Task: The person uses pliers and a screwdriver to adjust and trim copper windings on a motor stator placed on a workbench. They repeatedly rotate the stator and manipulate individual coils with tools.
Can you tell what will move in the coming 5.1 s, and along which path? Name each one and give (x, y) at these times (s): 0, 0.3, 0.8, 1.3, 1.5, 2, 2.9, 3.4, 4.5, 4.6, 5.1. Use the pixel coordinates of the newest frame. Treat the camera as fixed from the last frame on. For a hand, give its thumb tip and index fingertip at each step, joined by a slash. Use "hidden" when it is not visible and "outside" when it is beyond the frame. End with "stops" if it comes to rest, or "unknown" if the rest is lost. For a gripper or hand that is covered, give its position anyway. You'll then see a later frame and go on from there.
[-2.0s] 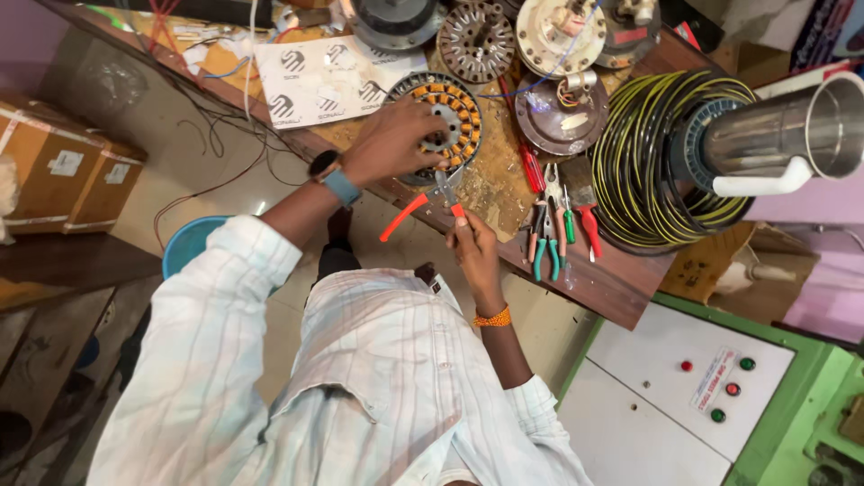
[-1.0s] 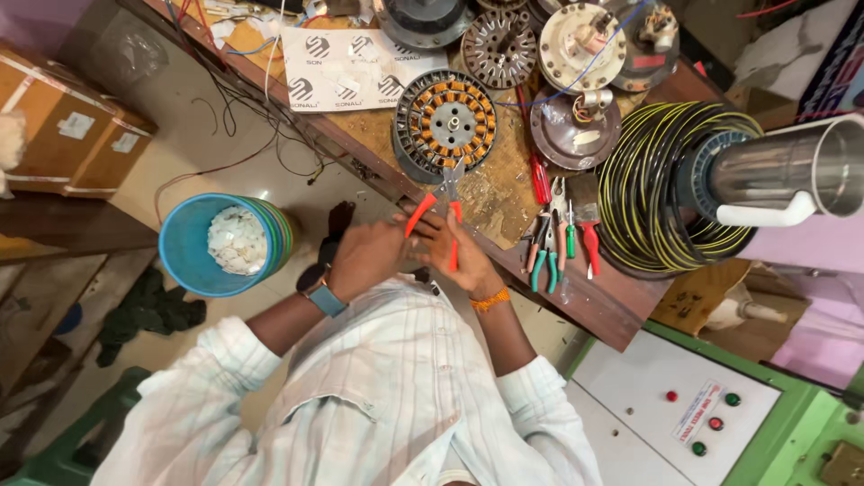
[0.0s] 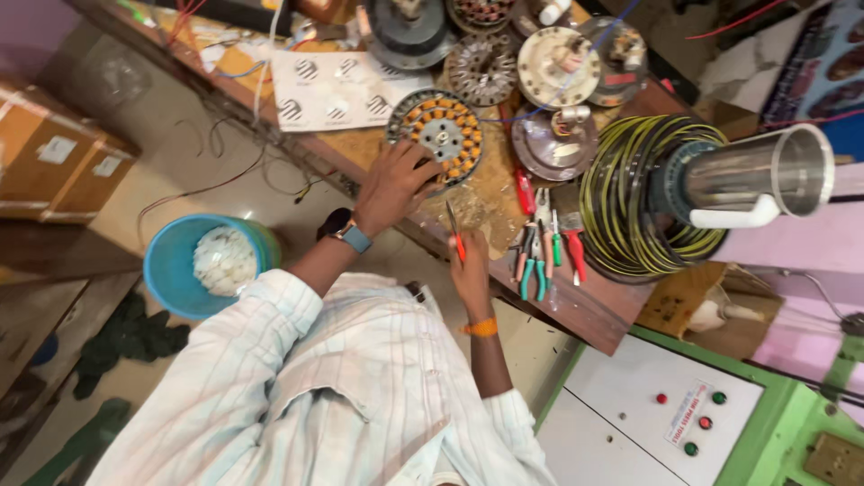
orange-handled cutting pliers: (456, 235) (493, 258) (506, 247) (500, 244) (489, 249) (477, 229) (449, 206) (440, 207) (423, 219) (425, 222) (459, 232)
left hand: (436, 191)/(440, 171) (431, 176)/(442, 164) (448, 182)/(437, 172) (461, 240)/(468, 233) (465, 237)/(480, 254) (458, 222)/(454, 255) (423, 186)/(472, 114) (416, 184)/(476, 118) (395, 216)/(389, 214) (401, 201)/(400, 186) (435, 197)/(438, 174)
right hand: (452, 241)/(457, 241) (488, 264)/(483, 267) (520, 259)/(497, 255) (520, 252)/(493, 249) (499, 238)/(497, 224) (485, 239)/(487, 219) (468, 209)/(466, 232) (450, 213)/(451, 224) (428, 221)/(405, 225) (426, 222)/(409, 230) (452, 238)/(457, 234)

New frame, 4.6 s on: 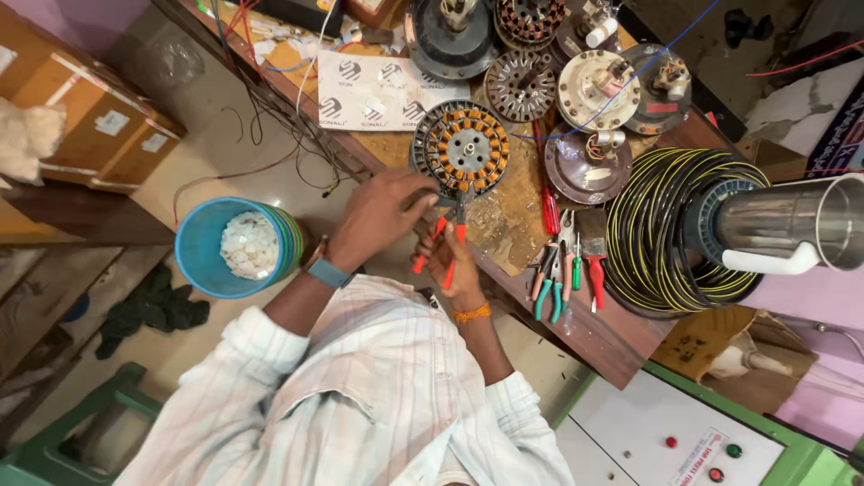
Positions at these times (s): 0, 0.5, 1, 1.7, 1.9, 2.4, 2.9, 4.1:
orange-handled cutting pliers: (451, 227) (483, 241) (536, 273) (492, 235) (493, 238) (493, 234) (478, 220) (455, 217)
left hand: (432, 202)/(432, 188) (464, 202)/(470, 181) (462, 192)/(463, 184) (449, 193)/(447, 186) (470, 237)/(478, 250) (477, 244)/(479, 231) (459, 206)/(522, 141) (420, 216)/(420, 195)
right hand: (452, 227)/(434, 233) (475, 246)/(481, 243) (545, 283)/(528, 285) (500, 235)/(489, 233) (509, 238)/(495, 233) (510, 248)/(501, 244) (496, 233)/(486, 228) (470, 229)/(465, 229)

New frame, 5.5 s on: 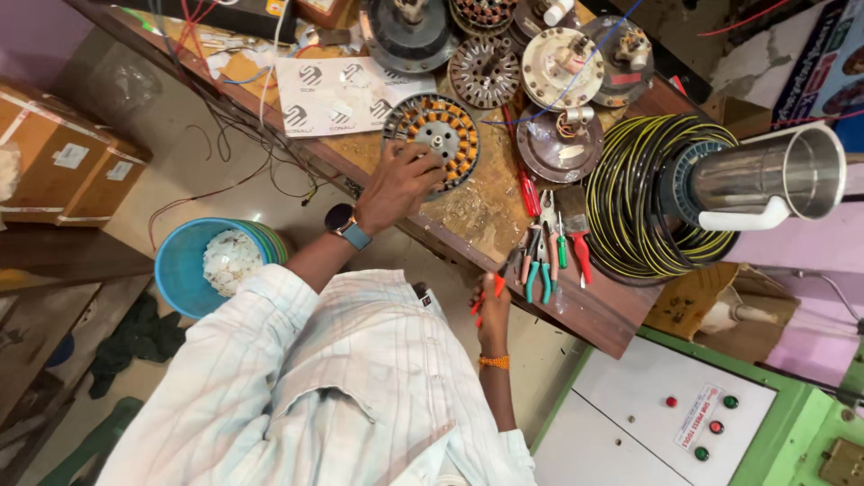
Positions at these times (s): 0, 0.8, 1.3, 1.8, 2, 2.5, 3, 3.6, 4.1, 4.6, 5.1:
orange-handled cutting pliers: (495, 283) (490, 274) (485, 258) (457, 234) (450, 221) (442, 209) (433, 207) (433, 211) (430, 211) (433, 213) (425, 217)
left hand: (430, 188)/(439, 176) (431, 188)/(434, 180) (451, 236)/(464, 254) (435, 233)/(429, 259) (414, 211)/(406, 186) (418, 199)/(460, 120) (409, 192)/(457, 115) (402, 192)/(457, 147) (402, 188)/(460, 156) (385, 205)/(381, 184) (392, 253)/(378, 252)
right hand: (491, 273)/(479, 283) (491, 270)/(471, 273) (503, 257)/(488, 256) (474, 245)/(470, 234) (467, 237)/(457, 251) (462, 216)/(450, 226) (454, 228)/(434, 235) (454, 223)/(441, 240) (444, 224)/(443, 220) (450, 230)/(440, 221) (433, 219)/(397, 220)

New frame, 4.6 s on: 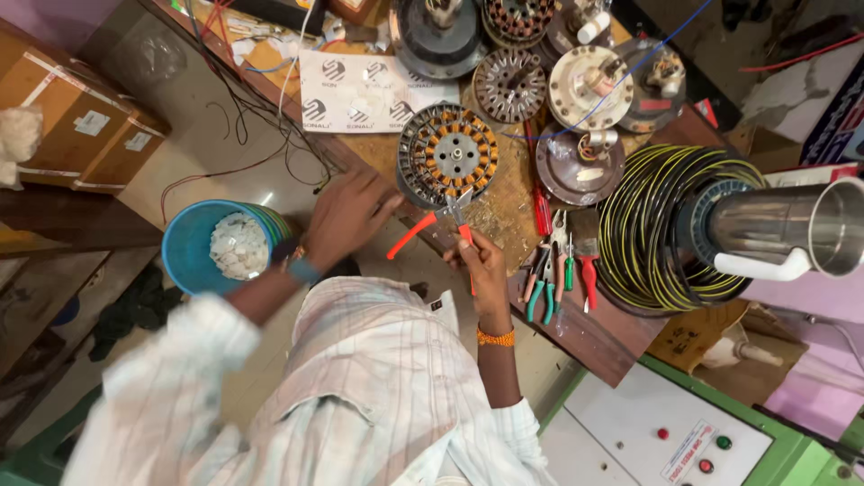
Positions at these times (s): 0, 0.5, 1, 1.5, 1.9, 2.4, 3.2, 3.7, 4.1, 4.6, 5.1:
orange-handled cutting pliers: (447, 220) (438, 224) (453, 223) (495, 304) (471, 292) (489, 293) (522, 286) (493, 242) (457, 231) (451, 219) (447, 214)
left hand: (399, 207)/(397, 185) (400, 257)/(386, 254) (436, 205)/(454, 181) (450, 199)/(459, 194) (453, 209)/(450, 199) (447, 202)/(462, 197) (433, 221)/(437, 199) (468, 257)/(450, 277) (432, 214)/(420, 196) (453, 193)/(464, 163) (447, 188)/(464, 134)
right hand: (462, 240)/(453, 229) (446, 227)/(409, 222) (440, 229)/(455, 229) (489, 301)/(479, 294) (462, 293)/(459, 285) (483, 290)/(476, 286) (539, 295)/(520, 299) (505, 255)/(509, 234) (477, 244)/(467, 255) (472, 233)/(461, 236) (464, 230)/(462, 222)

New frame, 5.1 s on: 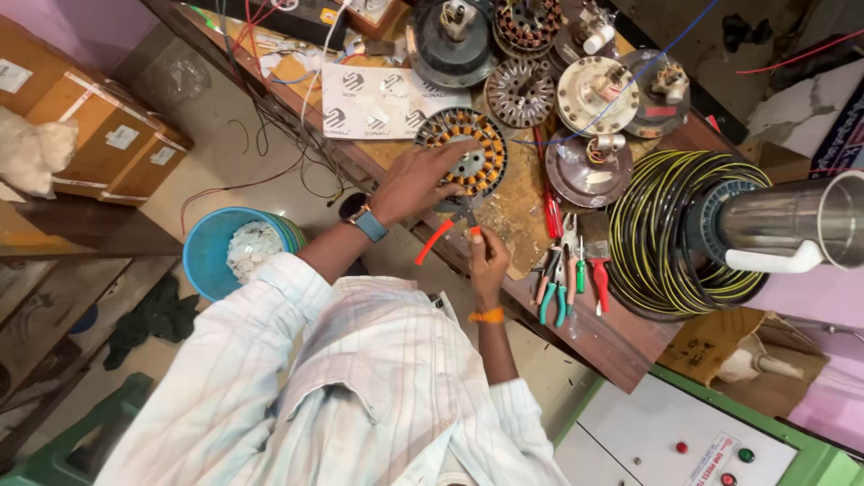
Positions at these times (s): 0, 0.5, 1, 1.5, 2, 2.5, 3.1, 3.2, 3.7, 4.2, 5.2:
orange-handled cutting pliers: (460, 221) (465, 224) (454, 234) (458, 220) (516, 288) (516, 286) (515, 258) (501, 250) (469, 218) (463, 221) (450, 233)
left hand: (461, 193)/(477, 140) (431, 223)/(422, 216) (423, 232)/(424, 219) (452, 177)/(440, 113) (457, 213)/(460, 197) (446, 211)/(453, 203) (494, 267)/(487, 286) (476, 258)/(469, 263) (463, 151)/(447, 98) (462, 140)/(473, 118) (418, 271)/(412, 276)
right hand: (477, 236)/(474, 230) (486, 234)/(481, 226) (463, 234)/(434, 229) (455, 228)/(438, 235) (503, 287)/(500, 288) (513, 280)/(495, 287) (532, 272)/(531, 256) (519, 262)/(520, 249) (489, 228)/(482, 243) (472, 227)/(468, 231) (470, 237)/(450, 230)

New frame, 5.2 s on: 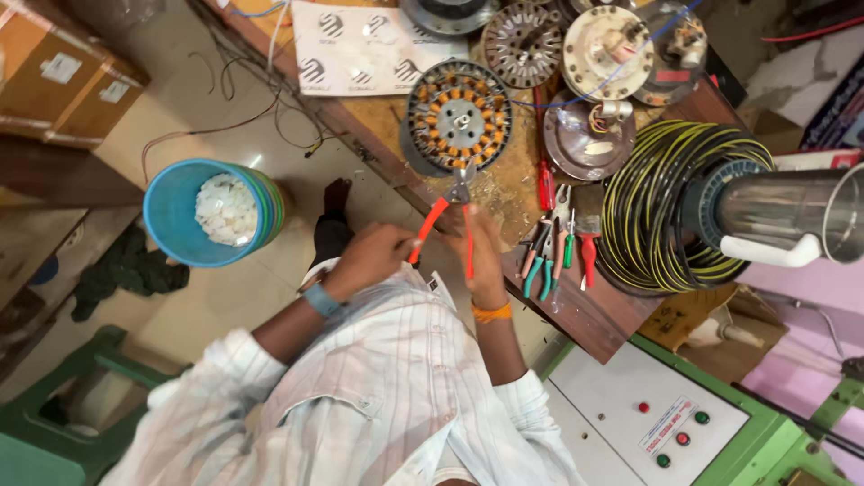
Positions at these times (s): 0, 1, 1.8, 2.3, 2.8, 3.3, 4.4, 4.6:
orange-handled cutting pliers: (454, 205) (470, 224) (513, 284) (487, 277) (529, 268) (513, 235) (461, 197) (455, 199)
left hand: (418, 244)/(411, 249) (455, 189)/(471, 159) (457, 165)/(467, 157) (456, 164)/(462, 157) (466, 165)/(463, 158) (477, 235)/(496, 238) (451, 135)/(447, 80) (450, 131)/(453, 76)
right hand: (476, 212)/(454, 202) (453, 221)/(458, 233) (511, 275)/(505, 280) (483, 274)/(485, 283) (539, 273)/(525, 283) (534, 239)/(512, 251) (486, 205)/(473, 224) (477, 212)/(463, 217)

